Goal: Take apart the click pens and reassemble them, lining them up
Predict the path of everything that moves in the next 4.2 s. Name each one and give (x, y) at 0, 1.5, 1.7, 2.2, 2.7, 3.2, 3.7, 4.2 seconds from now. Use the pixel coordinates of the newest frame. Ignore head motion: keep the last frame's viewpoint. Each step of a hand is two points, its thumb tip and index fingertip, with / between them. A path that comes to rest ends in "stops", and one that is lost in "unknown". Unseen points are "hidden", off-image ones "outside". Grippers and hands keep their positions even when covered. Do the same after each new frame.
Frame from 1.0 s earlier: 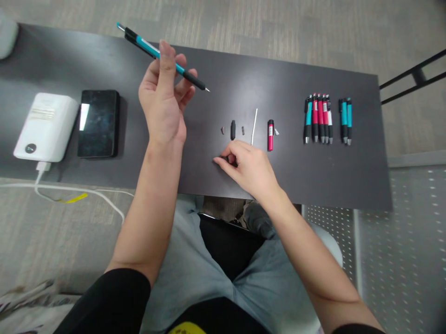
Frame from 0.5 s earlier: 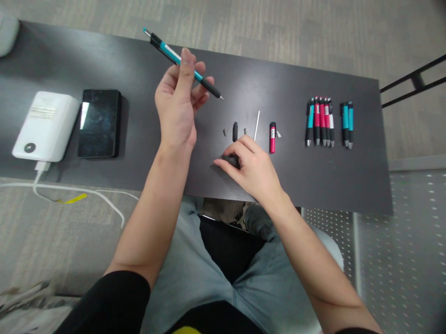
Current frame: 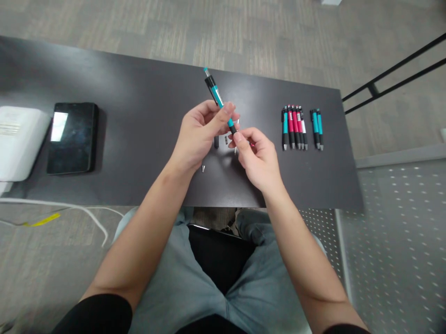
teal pen barrel: (217, 96) (194, 89) (178, 81) (161, 74) (180, 81) (199, 88) (214, 95) (216, 102)
black pen grip: (234, 133) (231, 139) (230, 138) (218, 166) (224, 146) (233, 140) (235, 135) (240, 133)
left hand: (236, 103)/(226, 112) (217, 76)/(203, 101) (203, 66)/(195, 96) (182, 54)/(181, 87) (206, 70)/(195, 96) (226, 78)/(209, 105) (237, 98)/(221, 114) (245, 108)/(230, 117)
right hand: (230, 129)/(233, 142) (225, 142)/(233, 148) (226, 143)/(232, 147) (216, 169)/(210, 162) (219, 157)/(221, 144) (227, 147)/(235, 143) (228, 141)/(238, 140) (232, 135)/(241, 139)

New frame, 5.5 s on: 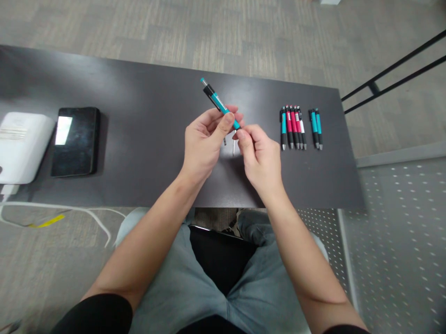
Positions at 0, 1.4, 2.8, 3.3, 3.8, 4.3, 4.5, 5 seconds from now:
teal pen barrel: (218, 103) (207, 102) (201, 99) (183, 92) (165, 86) (171, 88) (168, 90) (164, 90)
white ink refill: hidden hidden hidden (215, 118) (207, 116) (211, 117) (208, 117) (206, 116)
left hand: (239, 107)/(231, 112) (230, 101)/(212, 117) (224, 96)/(206, 113) (206, 85)/(192, 107) (187, 73)/(176, 103) (195, 82)/(180, 102) (193, 84)/(178, 102) (185, 80)/(174, 101)
right hand: (232, 128)/(232, 141) (229, 126)/(231, 119) (222, 135)/(226, 126) (224, 135)/(228, 129) (226, 141)/(229, 135) (230, 137)/(232, 132) stops

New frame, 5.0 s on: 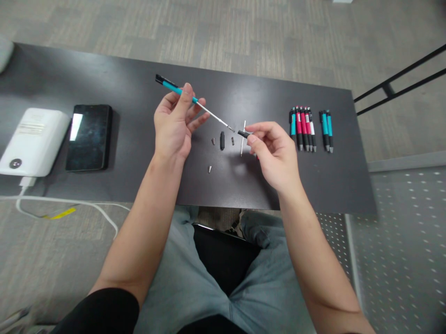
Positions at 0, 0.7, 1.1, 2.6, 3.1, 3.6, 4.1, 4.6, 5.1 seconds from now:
teal pen barrel: (175, 89) (163, 86) (164, 84) (178, 87) stops
black pen grip: (244, 135) (220, 165) (221, 165) (215, 167) stops
white ink refill: (215, 116) (205, 110) (206, 110) (215, 118) stops
small metal spring: (231, 129) (223, 122) (224, 123) (235, 152) (224, 171) (228, 168) (223, 170) hidden hidden
left hand: (196, 79)/(184, 100) (177, 61)/(176, 89) (183, 60)/(177, 89) (201, 70)/(189, 94) (190, 59)/(185, 92) (192, 65)/(187, 91) (207, 75)/(188, 93) (200, 80)/(191, 91) (205, 76)/(189, 92)
right hand: (243, 136)/(243, 132) (223, 173)/(220, 171) (220, 175)/(218, 171) (237, 157)/(235, 156) (229, 175)/(226, 173) (229, 170)/(231, 170) (223, 175)/(222, 172) (228, 176)/(225, 172) (228, 166)/(229, 165)

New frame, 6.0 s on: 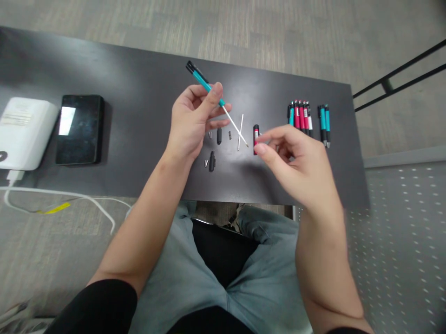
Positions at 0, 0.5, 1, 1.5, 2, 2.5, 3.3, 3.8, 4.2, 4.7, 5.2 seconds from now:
teal pen barrel: (203, 82) (202, 81) (205, 85) (259, 140) (258, 135) (225, 105) (220, 96) (238, 123) (251, 134) (253, 130) (256, 133)
white ink refill: (236, 127) (241, 152) (233, 165) stops
small white click piece: (263, 136) (263, 136) (263, 136) (263, 136) (263, 136) (263, 136) (265, 136) (279, 120) (272, 126) (274, 128) hidden
left hand: (232, 79)/(214, 96) (230, 80)/(212, 94) (229, 84)/(213, 96) (260, 153)/(256, 152) (261, 151)/(250, 152) (228, 87)/(226, 91) (229, 84)/(217, 98) (265, 133)/(230, 123) (271, 144)/(254, 133) (266, 135)/(256, 129) (265, 139)/(252, 132)
right hand: (248, 149)/(257, 152) (241, 159)/(245, 167) (229, 166)/(236, 176) (280, 125)/(285, 120) (259, 144)/(256, 130) (264, 140)/(261, 133) (267, 136)/(266, 139) (274, 121)/(273, 119) (268, 124)/(270, 123) (265, 131)/(274, 113) (261, 139)/(265, 121)

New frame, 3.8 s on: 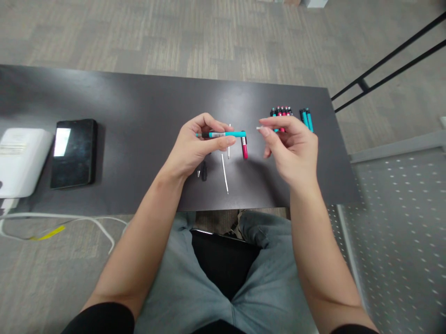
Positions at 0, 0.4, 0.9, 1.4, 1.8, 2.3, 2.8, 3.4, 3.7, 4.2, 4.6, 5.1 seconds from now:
teal pen barrel: (223, 135) (236, 143) (236, 139) (241, 142) (221, 121) (217, 121) (221, 126) (228, 138) (230, 141) (235, 146) stops
white ink refill: (224, 173) (224, 173) (224, 173) (224, 173) (225, 174) (235, 183) (253, 167) (278, 146) (274, 150) (269, 151) (256, 147) (258, 144)
small white click piece: (260, 128) (251, 136) (252, 138) hidden hidden hidden hidden hidden hidden hidden hidden hidden
left hand: (246, 142)/(216, 134) (254, 152)/(239, 141) (248, 143)/(240, 138) (249, 146)/(238, 140) (227, 127)/(216, 122) (223, 125)/(214, 123) (222, 130)/(220, 127) (225, 140)/(229, 138) (227, 144)/(232, 142) (235, 148)/(235, 147) (241, 152)/(238, 150) (243, 150)/(239, 149)
right hand: (257, 129)/(257, 126) (248, 134)/(251, 132) (246, 140)/(254, 123) (244, 147)/(247, 131) (221, 175)/(232, 177) (249, 187)/(250, 195) (260, 179)/(260, 179) (296, 148)/(284, 156) (287, 153)/(277, 155) (277, 157)/(270, 150) (254, 146)/(248, 152) (256, 141)/(243, 148)

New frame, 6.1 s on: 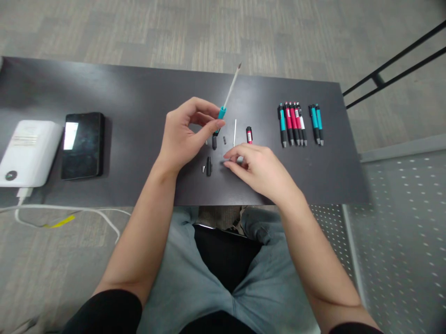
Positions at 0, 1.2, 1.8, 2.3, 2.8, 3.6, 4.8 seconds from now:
teal pen barrel: (221, 117) (235, 132) (244, 144) (245, 144) (244, 144) (243, 143) (219, 118)
black pen grip: (208, 167) (208, 167) hidden hidden hidden hidden (227, 152)
white ink refill: (232, 86) (254, 114) (267, 133) (267, 132) (264, 134) (261, 135) (231, 90)
small metal spring: hidden (273, 128) (293, 121) (288, 123) (278, 126) (273, 129) (234, 83)
left hand: (226, 120)/(217, 118) (236, 139)/(233, 134) (245, 150)/(241, 148) (246, 151)/(242, 148) (246, 150)/(243, 148) (245, 149)/(241, 147) (227, 122)/(216, 120)
right hand: (226, 163)/(224, 164) (269, 134)/(278, 132) (295, 123)/(295, 116) (284, 123)/(287, 115) (267, 132)/(277, 120) (256, 136)/(286, 95) (218, 173)/(223, 140)

